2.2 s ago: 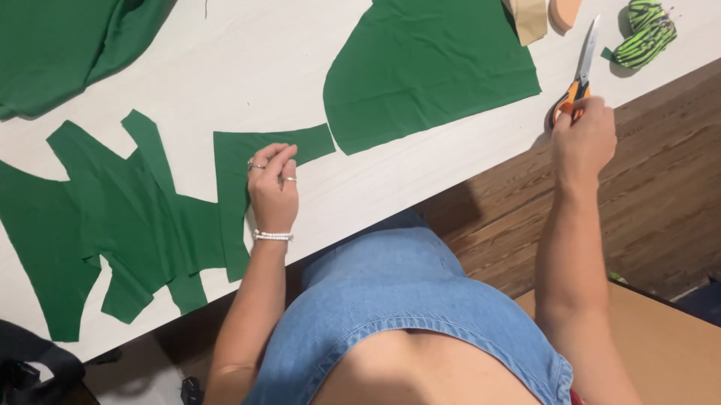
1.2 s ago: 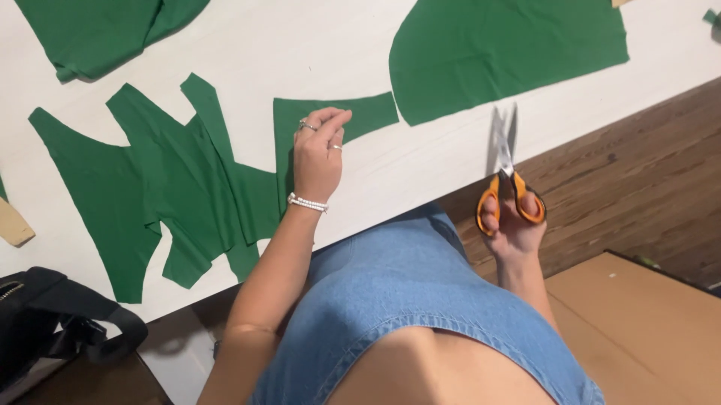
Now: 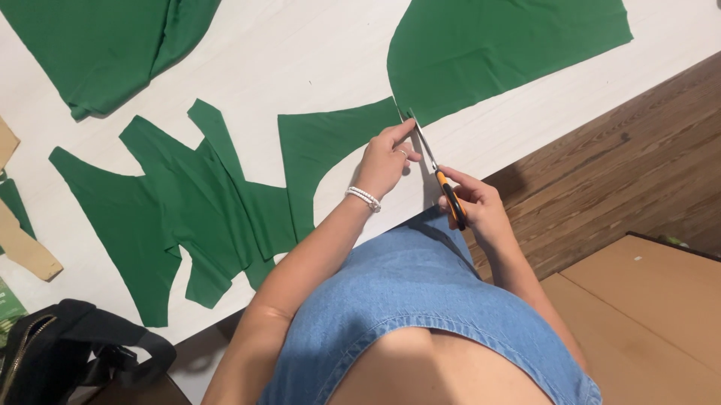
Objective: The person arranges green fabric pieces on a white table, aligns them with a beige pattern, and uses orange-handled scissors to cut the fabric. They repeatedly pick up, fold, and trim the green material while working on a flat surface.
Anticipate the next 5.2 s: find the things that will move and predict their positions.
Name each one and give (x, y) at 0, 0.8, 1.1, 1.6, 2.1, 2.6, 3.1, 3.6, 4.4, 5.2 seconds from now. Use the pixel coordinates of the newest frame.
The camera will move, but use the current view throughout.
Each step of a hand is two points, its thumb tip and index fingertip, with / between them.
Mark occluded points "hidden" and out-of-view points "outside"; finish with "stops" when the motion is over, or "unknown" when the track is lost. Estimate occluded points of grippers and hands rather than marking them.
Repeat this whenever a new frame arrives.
orange-handled scissors: (438, 174) (441, 170) (437, 163) (434, 162) (434, 158) (435, 158) (433, 157) (434, 157) (428, 142) (420, 127)
left hand: (404, 148)/(410, 125) (408, 141)/(409, 114) (405, 144)/(409, 114) (396, 130)/(398, 112) (411, 115)/(414, 125) (412, 117)/(416, 126) (411, 119)/(416, 128) (410, 114)/(417, 127) (409, 118)/(415, 129) (407, 122)/(412, 130)
right hand: (438, 204)/(440, 169) (447, 196)/(443, 164) (439, 189)/(437, 158) (437, 189)/(435, 158) (435, 185)/(435, 154) (435, 187)/(435, 154) (433, 185)/(434, 153) (434, 184)/(436, 151) (429, 168)/(428, 138) (420, 151)/(420, 124)

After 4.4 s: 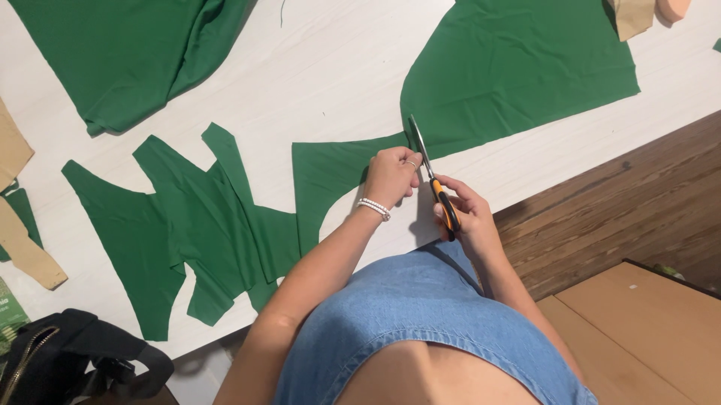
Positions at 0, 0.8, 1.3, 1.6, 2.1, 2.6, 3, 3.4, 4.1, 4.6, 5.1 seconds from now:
orange-handled scissors: (435, 183) (428, 169) (427, 167) (425, 157) (423, 152) (569, 167) (556, 214) (541, 215) (500, 234) (448, 244) (443, 244)
thin green fabric strip: hidden (404, 130) (403, 129) (404, 128) (404, 127) (274, 48) (267, 58) stops
left hand: (418, 158)/(423, 168) (415, 162)/(420, 169) (415, 162)/(420, 168) (415, 162)/(419, 168) (412, 164)/(417, 167) (279, 45)/(289, 41) (364, 166)/(370, 154) (376, 177)/(379, 157) (380, 158)/(367, 146) (381, 154)/(374, 152) (389, 152)/(380, 153)
right hand: (434, 209)/(435, 178) (427, 194)/(429, 165) (421, 194)/(426, 163) (422, 181)/(426, 152) (419, 176)/(422, 147) (555, 191)/(572, 169) (542, 237)/(559, 215) (529, 239)/(546, 213) (484, 264)/(508, 226) (458, 272)/(453, 238) (453, 272)/(448, 236)

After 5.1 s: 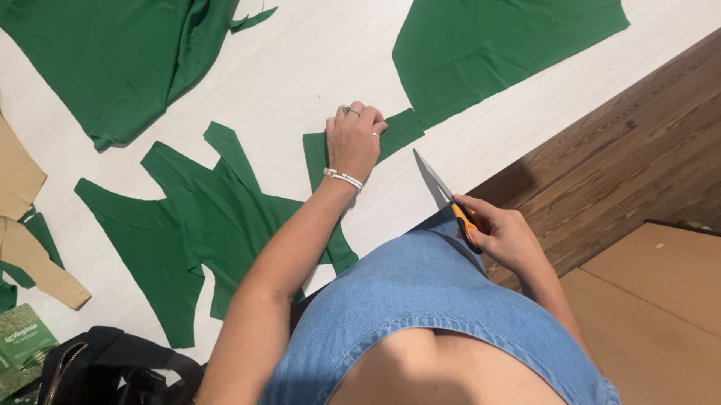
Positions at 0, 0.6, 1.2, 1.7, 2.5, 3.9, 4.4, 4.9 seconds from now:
orange-handled scissors: (453, 204) (461, 197) (459, 199) (459, 200) (444, 187) (441, 186) (443, 186) (447, 191)
left hand: (385, 123)/(376, 125) (387, 122)/(376, 126) (393, 122)/(387, 122) (387, 122)/(383, 122) (386, 118)/(383, 121) (393, 145)/(408, 137) (398, 136)/(407, 136) (394, 134)/(404, 133)
right hand: (467, 230)/(456, 195) (467, 222)/(464, 189) (461, 227)/(461, 193) (460, 228)/(460, 193) (446, 216)/(446, 181) (454, 214)/(444, 182) (449, 215)/(444, 181) (449, 222)/(450, 188)

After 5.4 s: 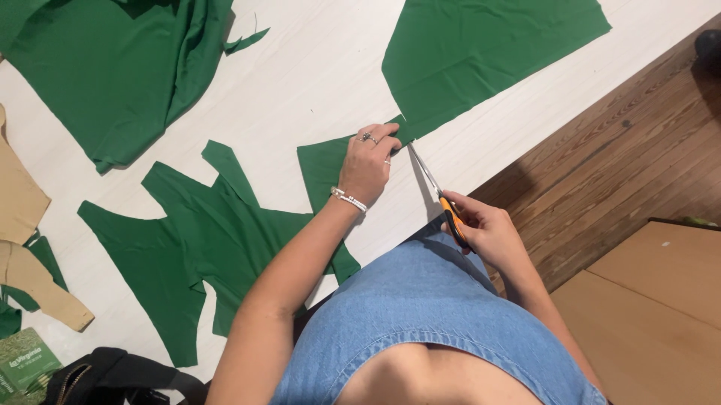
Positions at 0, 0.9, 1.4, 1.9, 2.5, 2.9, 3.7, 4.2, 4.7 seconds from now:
orange-handled scissors: (442, 199) (442, 199) (442, 200) (443, 200) (444, 200) (445, 200) (468, 209) (440, 192) (440, 193)
left hand: (388, 146)/(396, 148) (367, 151)/(381, 150) (398, 143)/(410, 136) (366, 155)/(373, 156) (392, 146)/(396, 130) (397, 147)/(416, 140) (387, 151)/(401, 144) stops
right hand: (442, 229)/(441, 196) (443, 229)/(443, 196) (443, 229)/(443, 197) (443, 228)/(443, 198) (444, 228)/(444, 197) (447, 229)/(446, 197) (470, 240)/(470, 204) (450, 221)/(443, 190) (454, 221)/(444, 188)

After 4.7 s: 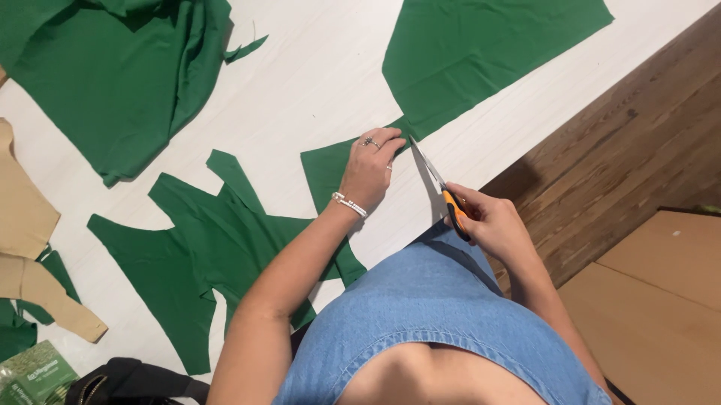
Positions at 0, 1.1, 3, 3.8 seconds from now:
orange-handled scissors: (445, 192) (485, 200) hidden outside
left hand: (392, 150)/(403, 142) (391, 147)/(401, 140) (595, 169)/(606, 143) outside
right hand: (460, 220)/(448, 187) (482, 232)/(487, 194) unknown

